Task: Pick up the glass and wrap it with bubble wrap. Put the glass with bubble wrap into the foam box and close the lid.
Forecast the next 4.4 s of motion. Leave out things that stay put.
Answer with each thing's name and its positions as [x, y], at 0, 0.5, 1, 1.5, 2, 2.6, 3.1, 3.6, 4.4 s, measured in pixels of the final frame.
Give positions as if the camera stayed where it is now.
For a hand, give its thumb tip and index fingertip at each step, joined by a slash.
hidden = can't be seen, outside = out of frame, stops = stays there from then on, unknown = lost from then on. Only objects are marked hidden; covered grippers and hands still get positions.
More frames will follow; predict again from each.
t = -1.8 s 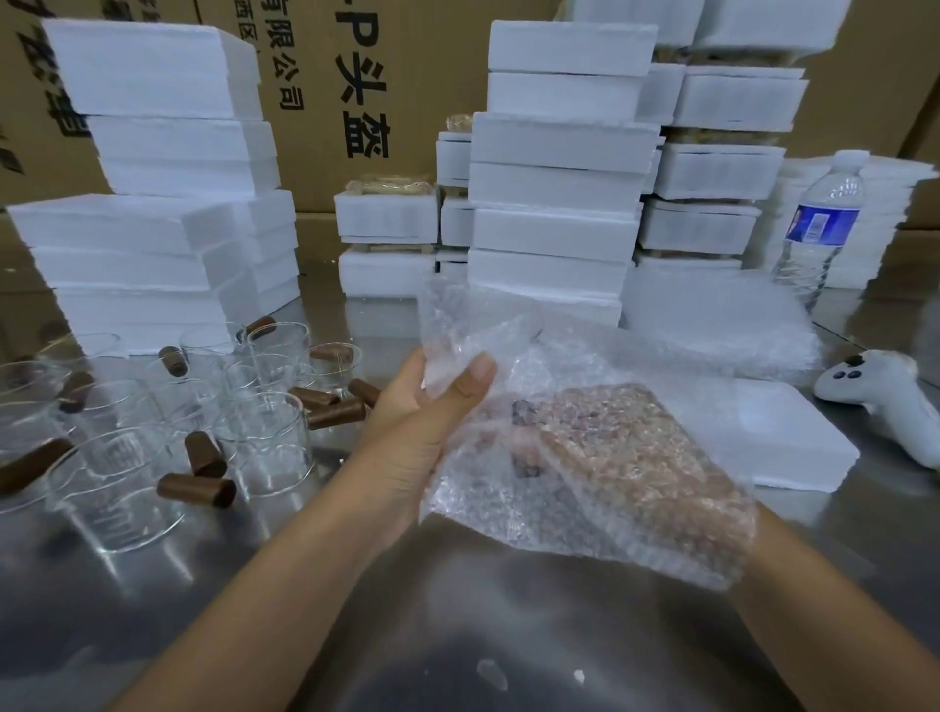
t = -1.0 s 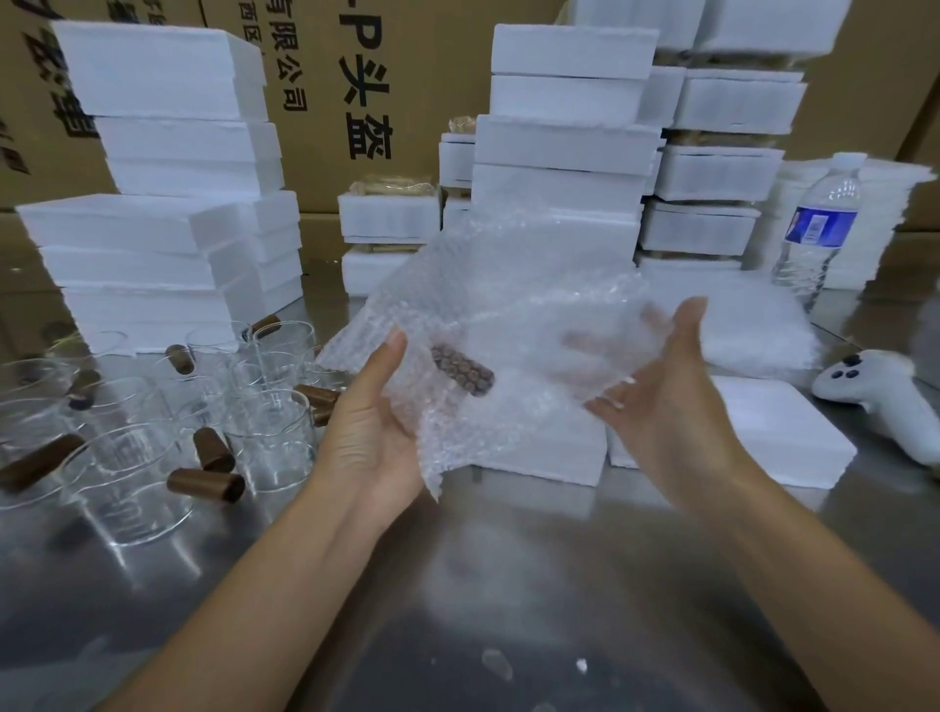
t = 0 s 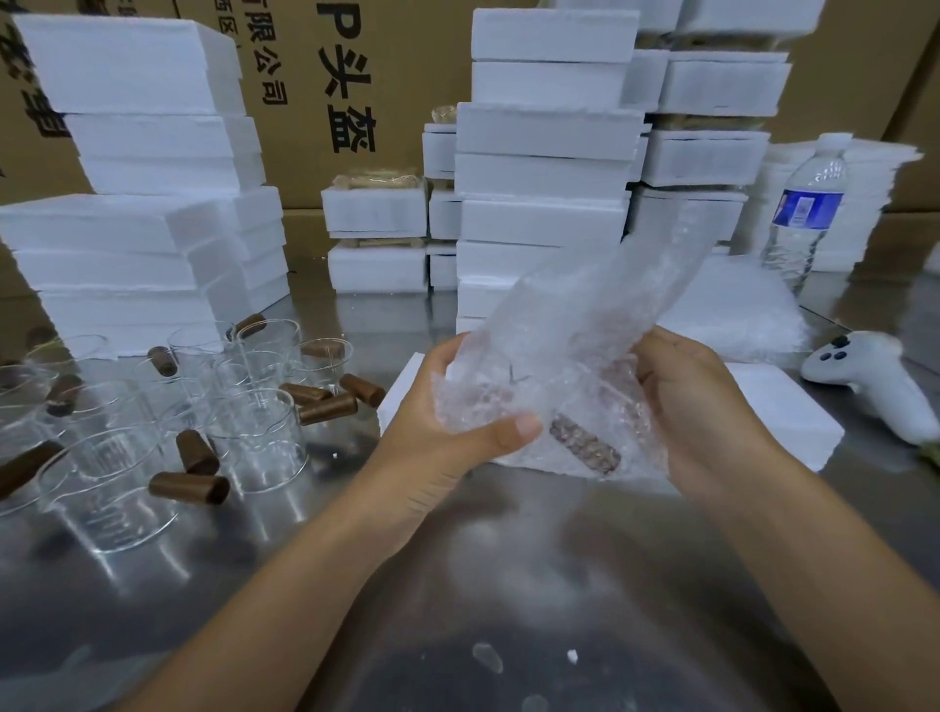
glass cup with wooden handle: [496, 399] [509, 418] [489, 393] [521, 426] [519, 431] [486, 399] [506, 392] [490, 385] [671, 363]
bubble wrap sheet: [566, 360] [572, 357] [518, 343] [533, 397] [545, 393] [493, 394] [516, 392] [508, 381] [675, 364]
left hand: [542, 430]/[497, 338] [577, 475]/[529, 355] [547, 417]/[500, 364] [575, 460]/[523, 403] [575, 469]/[555, 378] [556, 445]/[486, 325] [565, 442]/[495, 325] [550, 438]/[473, 324] [536, 454]/[525, 379]
right hand: [600, 333]/[582, 332] [554, 393]/[570, 420] [606, 307]/[558, 326] [538, 352]/[555, 357] [531, 398]/[569, 312] [502, 393]/[482, 383] [567, 337]/[528, 348] [567, 344]/[557, 368] [731, 317]/[715, 337]

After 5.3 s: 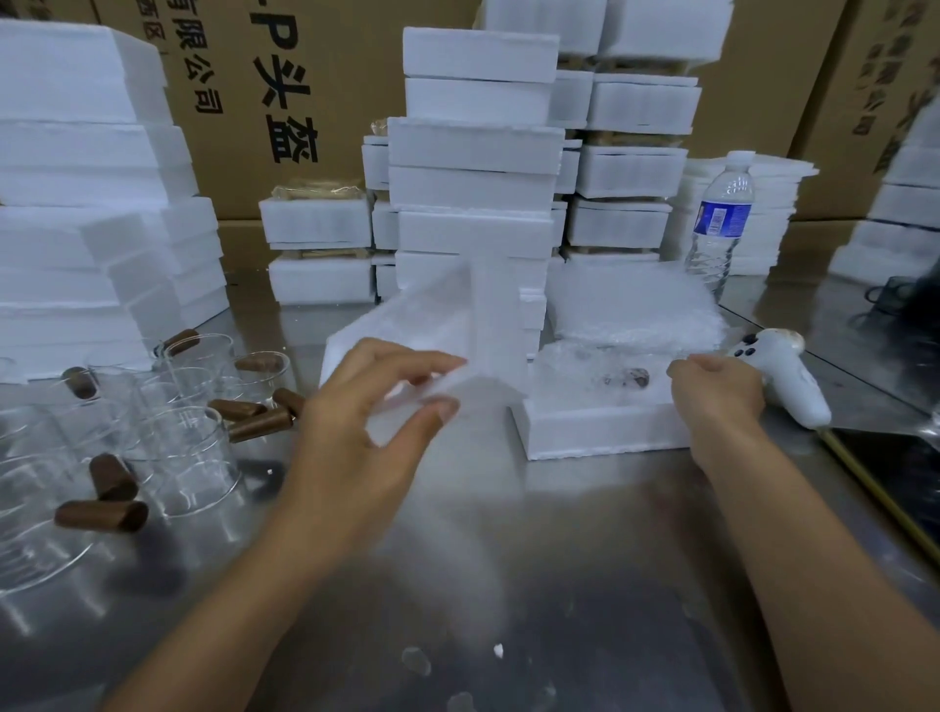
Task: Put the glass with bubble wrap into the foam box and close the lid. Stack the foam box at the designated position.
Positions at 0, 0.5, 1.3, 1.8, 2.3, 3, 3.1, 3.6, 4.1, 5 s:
white foam box base: [609, 411] [480, 437] [480, 437] [480, 437] [488, 447] [490, 432] [490, 434] [550, 103] [483, 99] [492, 105]
white foam box lid: [433, 345] [320, 242] [491, 339] [495, 363] [500, 376] [499, 363] [499, 364] [579, 1] [486, 36] [477, 51]
left hand: [463, 391]/[469, 358] [269, 303]/[238, 281] [376, 401]/[347, 303] [397, 371]/[381, 325] [412, 387]/[400, 357] [412, 387]/[391, 332] [389, 376]/[386, 328] [395, 388]/[408, 382] [428, 434]/[437, 408] [443, 427]/[454, 404]
right hand: [677, 369]/[675, 364] [577, 341]/[572, 365] [583, 332]/[576, 348] [580, 349]/[574, 364] [565, 362]/[565, 377] [554, 355]/[536, 363] [554, 354]/[536, 363] outside outside/[543, 15] outside

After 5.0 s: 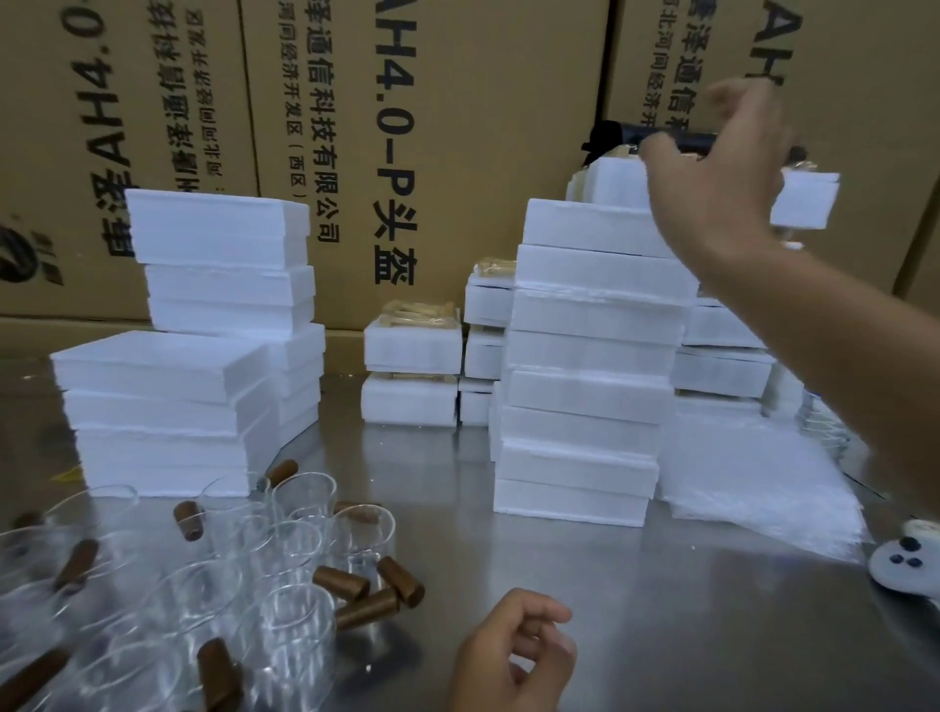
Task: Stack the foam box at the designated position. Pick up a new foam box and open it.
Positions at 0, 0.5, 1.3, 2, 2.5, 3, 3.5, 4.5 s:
white foam box lid: [162, 364] [162, 364] hidden hidden hidden hidden [659, 593] [530, 561]
white foam box base: [167, 411] [167, 411] hidden hidden hidden hidden [657, 703] outside

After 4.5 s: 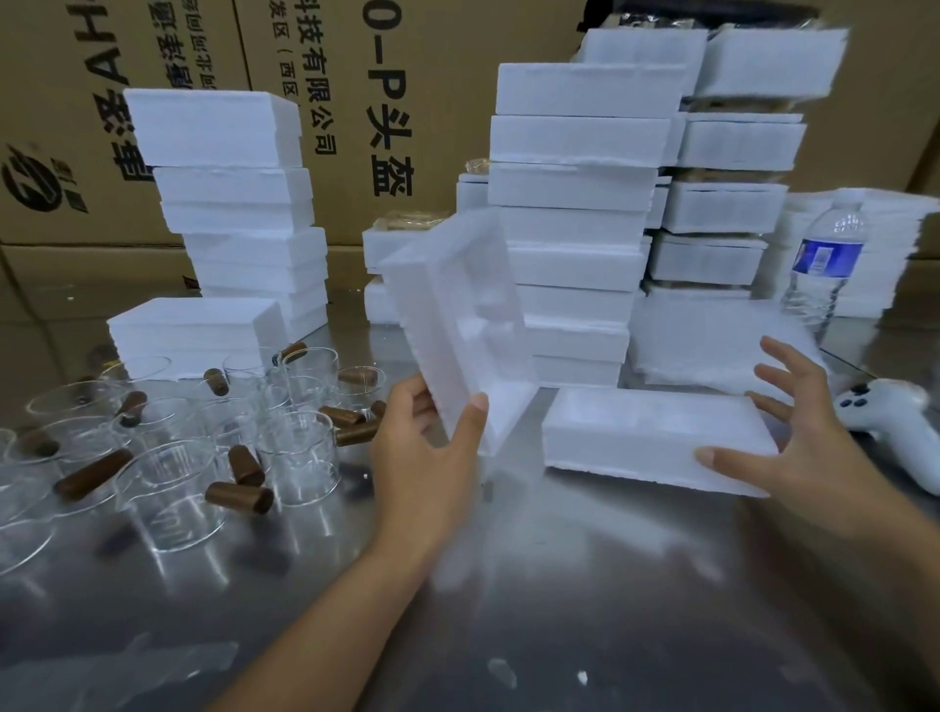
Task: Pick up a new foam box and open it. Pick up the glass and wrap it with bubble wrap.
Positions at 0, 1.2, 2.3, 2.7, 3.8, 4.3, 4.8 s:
white foam box lid: [463, 326] [535, 354] [535, 363] [514, 395] [507, 451] stops
glass cup with wooden handle: [360, 393] [360, 393] [400, 395] [371, 335] [448, 354] [560, 406] [576, 407]
left hand: [482, 392]/[456, 372] [479, 429]/[484, 408] [403, 417]/[420, 383] [366, 325]/[366, 297] [477, 366]/[490, 358] [622, 431]/[642, 437] [563, 409]/[561, 384]
right hand: [697, 462]/[752, 334] [575, 446]/[588, 424] [604, 452]/[607, 421] [599, 474]/[599, 447] [599, 425]/[603, 419] [535, 461]/[567, 380] [573, 407]/[545, 389]

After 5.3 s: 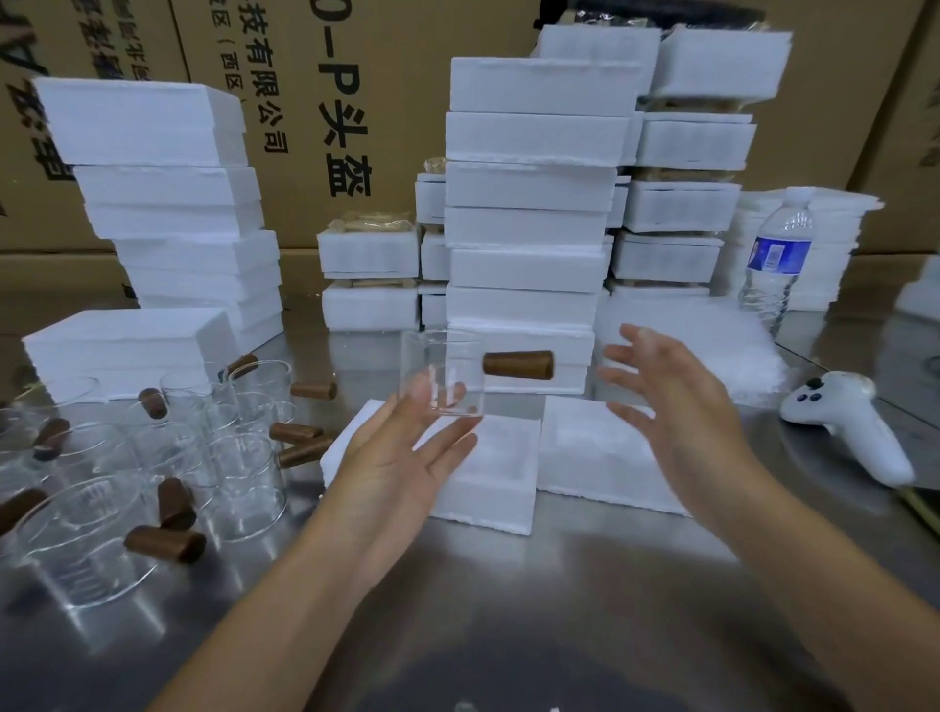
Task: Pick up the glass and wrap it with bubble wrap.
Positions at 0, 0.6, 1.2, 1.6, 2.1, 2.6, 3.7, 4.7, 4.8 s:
glass cup with wooden handle: [444, 373] [395, 354] [397, 357] [399, 357] [397, 355] [398, 359] [339, 335] [511, 364] [539, 341]
bubble wrap sheet: hidden hidden hidden hidden hidden [681, 350] [463, 484] [533, 503] [533, 503]
left hand: [425, 380]/[448, 370] [372, 362]/[407, 355] [387, 360]/[407, 353] [384, 359]/[410, 355] [388, 360]/[410, 353] [387, 370]/[406, 356] [313, 340]/[364, 330] [523, 438]/[441, 363] [515, 453]/[491, 412]
right hand: [630, 332]/[614, 327] [610, 347]/[632, 327] [646, 341]/[649, 362] [636, 333]/[657, 344] [642, 379]/[670, 352] [651, 379]/[664, 379] [417, 494]/[432, 453] [565, 379]/[550, 368] [583, 369]/[565, 362]

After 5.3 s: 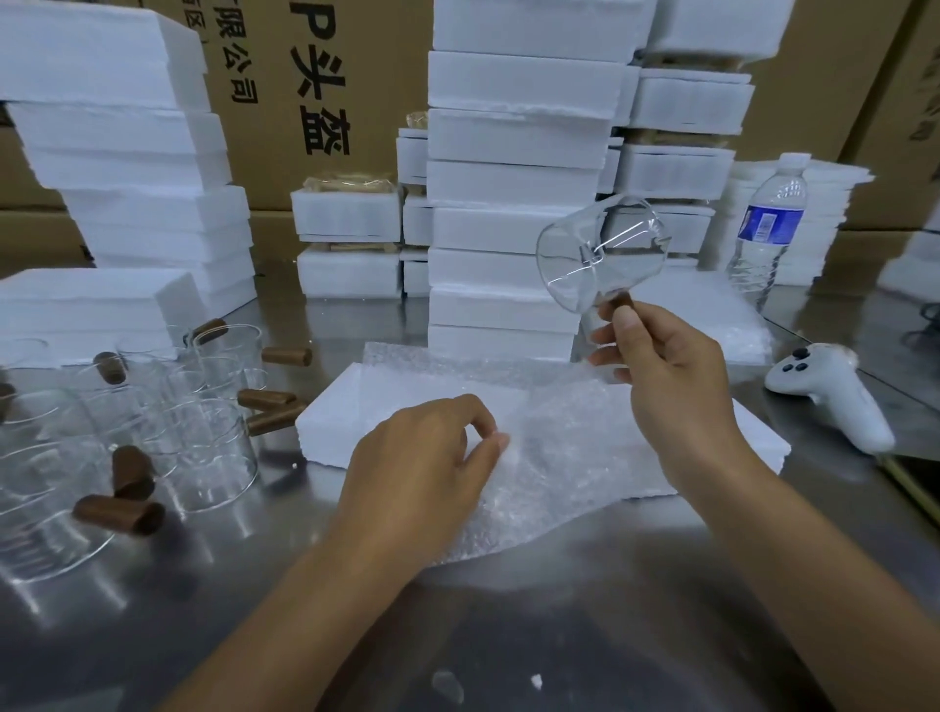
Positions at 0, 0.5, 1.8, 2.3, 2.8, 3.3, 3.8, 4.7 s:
glass cup with wooden handle: [599, 254] [582, 286] hidden [451, 360] [420, 369] [344, 348] [421, 372] [470, 404]
bubble wrap sheet: [529, 448] [484, 398] [524, 363] [519, 407] [518, 388] [443, 302] [486, 328] [524, 328]
left hand: [510, 425]/[498, 447] [451, 378]/[442, 391] [546, 428]/[531, 432] [442, 342]/[461, 310] [418, 330]/[431, 315] [320, 300]/[356, 284] [415, 339]/[443, 308] [514, 408]/[499, 377]

